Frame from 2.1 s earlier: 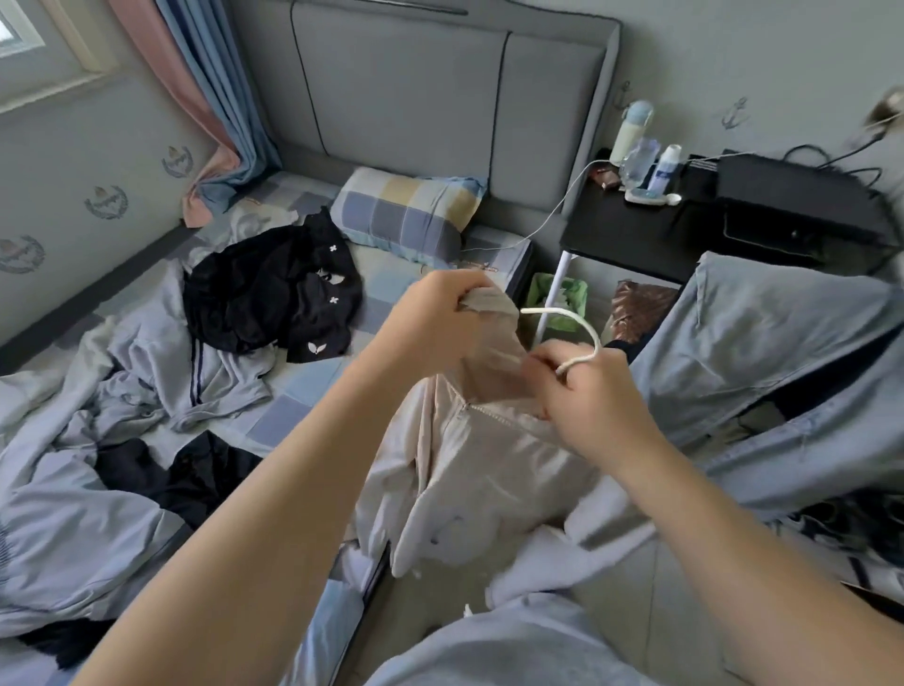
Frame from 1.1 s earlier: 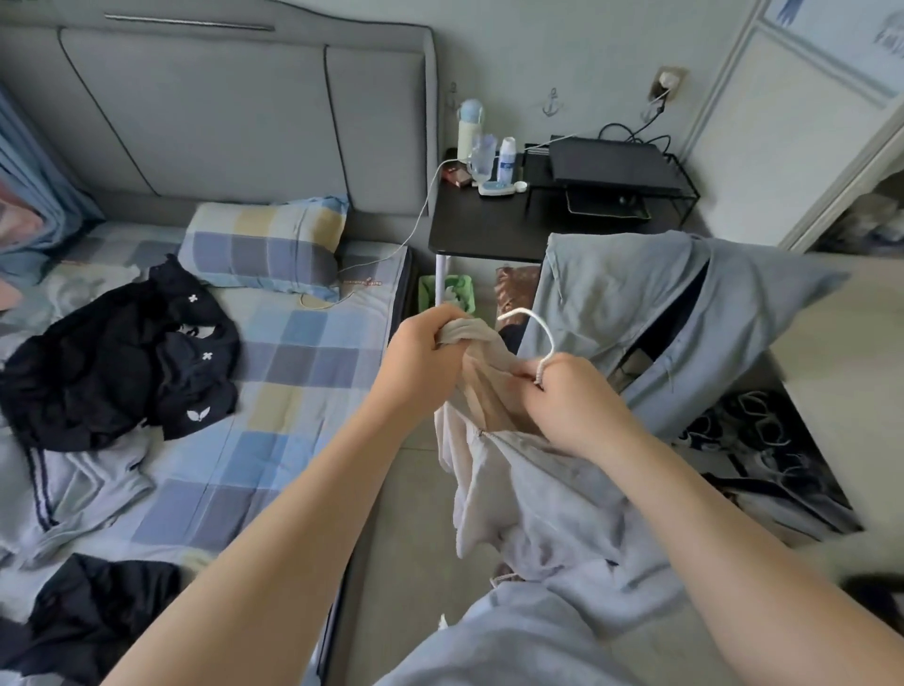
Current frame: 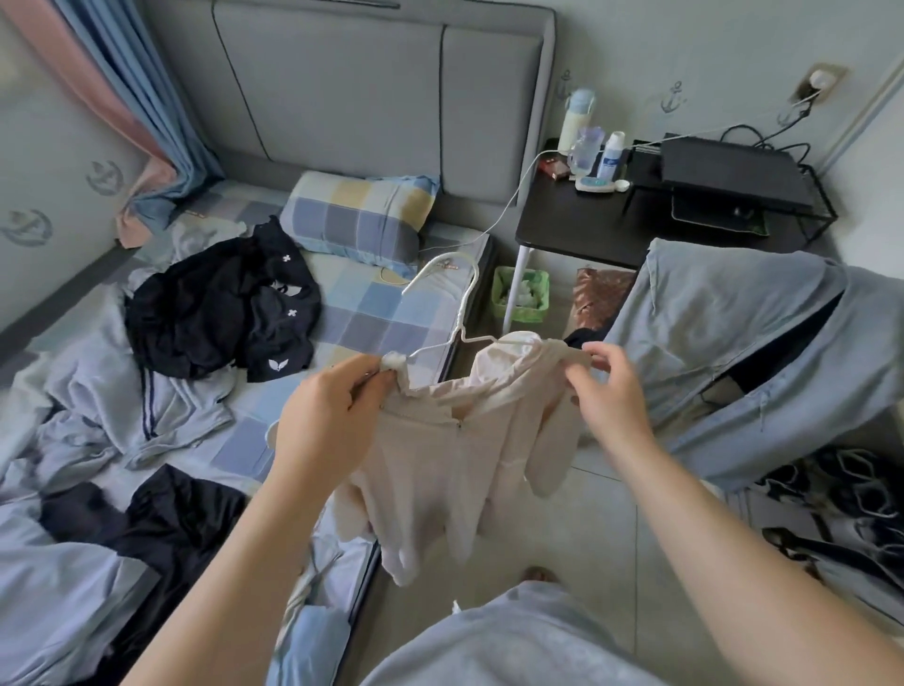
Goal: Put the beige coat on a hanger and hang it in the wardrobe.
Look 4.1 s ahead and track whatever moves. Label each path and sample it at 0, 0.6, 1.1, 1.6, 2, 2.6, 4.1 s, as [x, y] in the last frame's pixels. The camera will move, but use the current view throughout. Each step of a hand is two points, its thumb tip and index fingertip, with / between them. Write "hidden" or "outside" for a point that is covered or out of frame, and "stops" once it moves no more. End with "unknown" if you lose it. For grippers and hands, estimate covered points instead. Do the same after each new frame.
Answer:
beige coat: [452, 446] [417, 489] [473, 503] [465, 506] [468, 508] [479, 504] outside
white wire hanger: [458, 337] [470, 372] [470, 398] [481, 420] [506, 404] [558, 406] outside
left hand: [383, 374]/[382, 396] [387, 409]/[393, 423] [386, 385]/[396, 386] [363, 348]/[387, 353] [376, 397]/[366, 352] [337, 389]/[339, 393] outside
right hand: [562, 360]/[573, 351] [483, 370]/[476, 338] [451, 407]/[459, 424] [464, 420]/[499, 452] [485, 406]/[498, 450] [540, 408]/[541, 436] outside

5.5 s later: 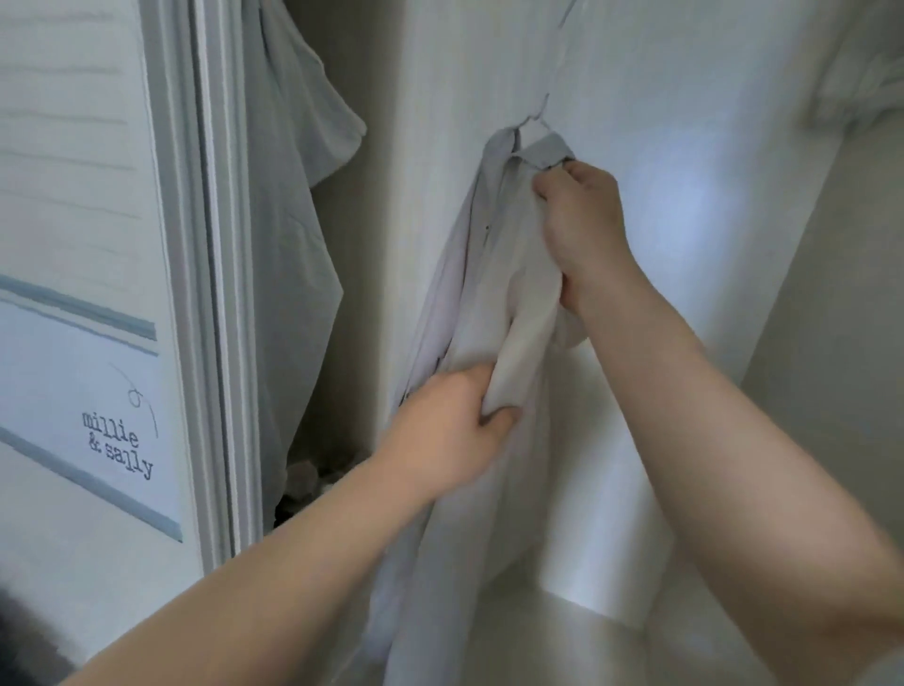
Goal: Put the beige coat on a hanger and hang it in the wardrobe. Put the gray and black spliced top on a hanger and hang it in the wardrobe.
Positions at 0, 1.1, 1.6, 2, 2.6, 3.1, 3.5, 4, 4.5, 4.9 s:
beige coat: [487, 354] [494, 163] [460, 176] [372, 185] [329, 199] [356, 158] [356, 158] hidden hidden hidden
white wire hanger: [537, 122] outside outside outside outside outside outside hidden hidden hidden
left hand: [518, 405]/[507, 394] [460, 133]/[448, 127] [405, 149]/[397, 146] [326, 155]/[322, 154] [282, 147]/[292, 141] [265, 51]/[266, 32] unknown
right hand: [542, 193]/[556, 193] outside outside/[487, 12] outside/[369, 33] [278, 30]/[285, 42] outside unknown

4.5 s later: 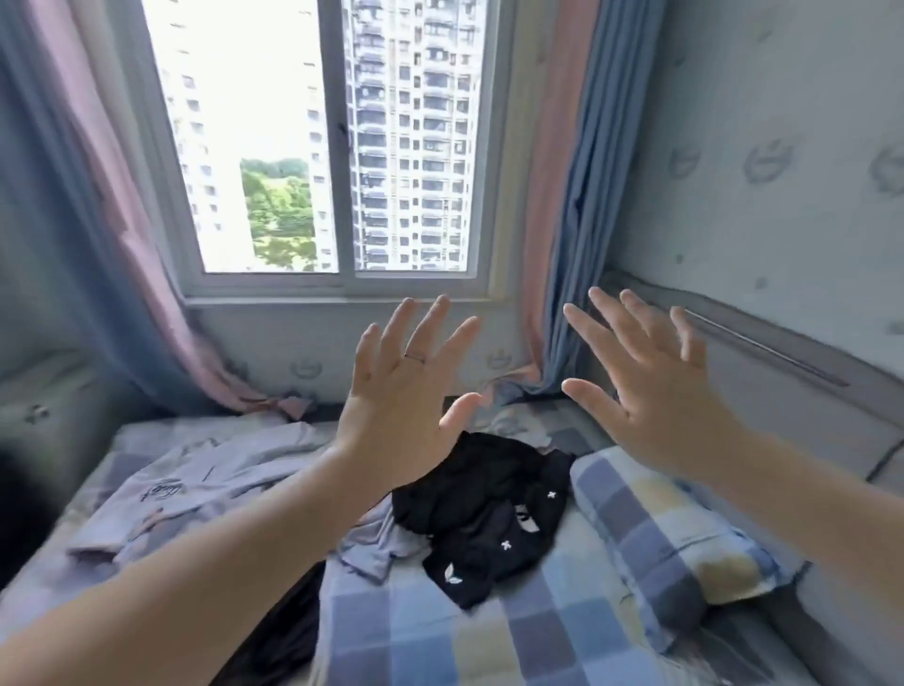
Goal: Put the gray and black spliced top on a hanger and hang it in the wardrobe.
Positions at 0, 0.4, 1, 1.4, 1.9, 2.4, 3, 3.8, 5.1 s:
gray and black spliced top: [240, 502] [240, 502] [240, 502] [240, 502] [240, 502] [240, 502] [240, 502] [171, 552] [192, 593]
black shorts: [282, 629] [282, 629] [282, 629] [282, 629] [168, 591] [182, 580] [231, 587] [218, 561] [218, 561]
left hand: [474, 388]/[465, 313] [313, 515]/[302, 471] [157, 678]/[155, 650] outside/[180, 678] [191, 682]/[191, 678] outside outside [178, 619]/[159, 596] outside
right hand: [565, 382]/[570, 324] [382, 483]/[381, 445] [250, 602]/[263, 574] [243, 655]/[255, 631] [269, 672]/[270, 666] outside [360, 682]/outside [202, 622]/[235, 592] [278, 670]/[272, 685]

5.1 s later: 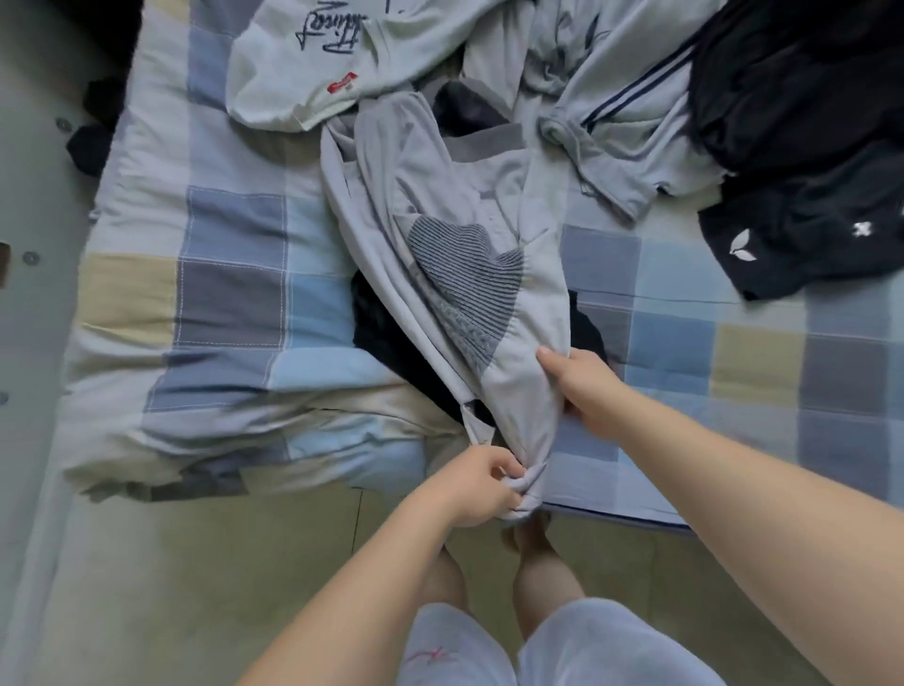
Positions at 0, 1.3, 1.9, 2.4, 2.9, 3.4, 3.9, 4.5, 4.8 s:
gray and black spliced top: [459, 276] [594, 398] outside outside outside outside outside outside outside
left hand: [521, 497]/[529, 487] [593, 550]/[638, 561] unknown
right hand: [534, 351]/[524, 364] [680, 409]/[653, 401] unknown

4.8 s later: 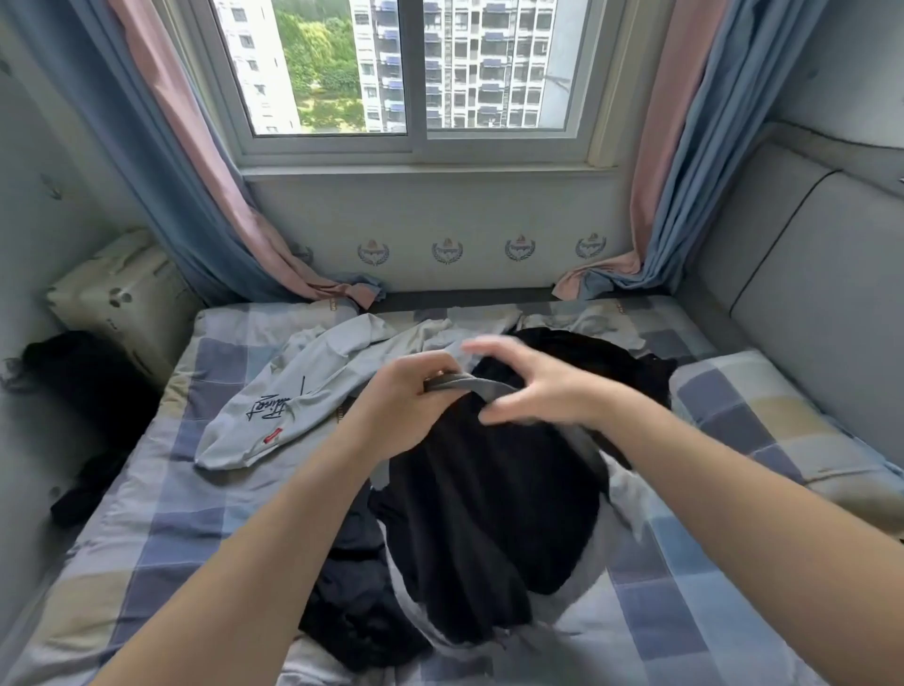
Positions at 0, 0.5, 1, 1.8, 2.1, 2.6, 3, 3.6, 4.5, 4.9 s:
gray and black spliced top: [487, 516] [471, 490] [460, 521] [514, 519] [519, 514] [454, 516] [494, 504] [494, 495] [471, 572] [497, 529]
left hand: [467, 383]/[463, 389] [429, 448]/[430, 458] [452, 374]/[481, 373] [520, 499]/[509, 493] [491, 452]/[498, 469] [449, 389]/[461, 394] [481, 486]/[470, 494] [442, 463]/[448, 482] [468, 502]/[464, 491] [483, 488]/[474, 500]
right hand: [482, 416]/[458, 359] [537, 307]/[523, 308] [476, 481]/[475, 463] [512, 398]/[500, 406] [520, 385]/[509, 378] [492, 507]/[490, 512] [533, 420]/[522, 419] [553, 398]/[543, 401] [488, 505]/[479, 501] [512, 438]/[509, 428]

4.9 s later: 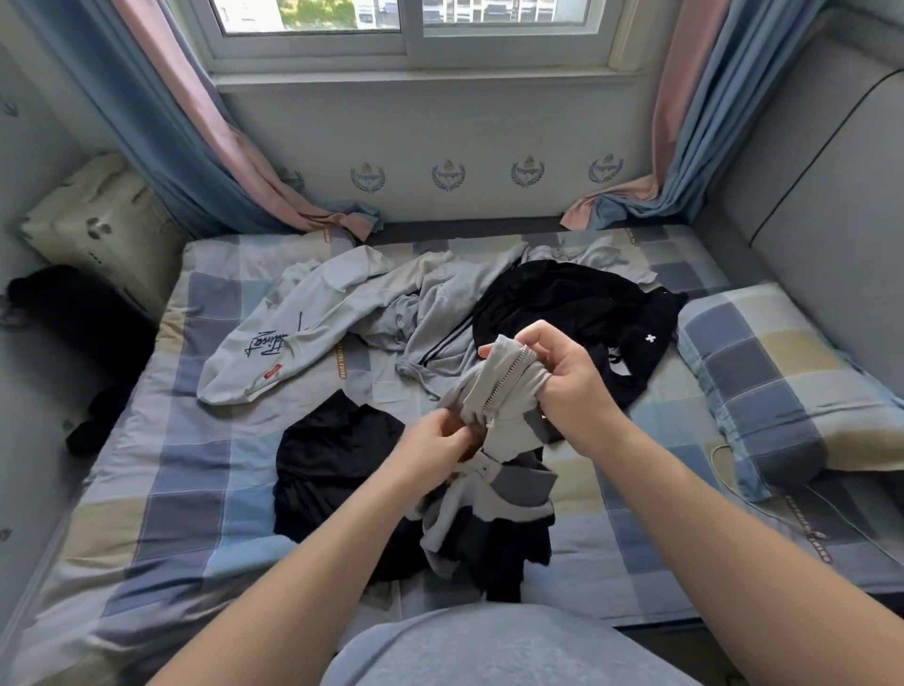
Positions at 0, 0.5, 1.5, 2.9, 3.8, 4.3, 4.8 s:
gray and black spliced top: [494, 467] [522, 451] [502, 450] [467, 481] [457, 486] [489, 460] [493, 465]
left hand: [480, 426]/[472, 437] [507, 459]/[480, 486] [435, 409]/[435, 404] [411, 414]/[443, 393] [406, 412]/[407, 394] [432, 371]/[448, 403] [434, 362]/[427, 389]
right hand: [512, 376]/[509, 365] [547, 364]/[547, 345] [568, 368]/[573, 366] [510, 378]/[507, 388] [550, 405]/[543, 403] [532, 340]/[522, 378] [562, 418]/[551, 403]

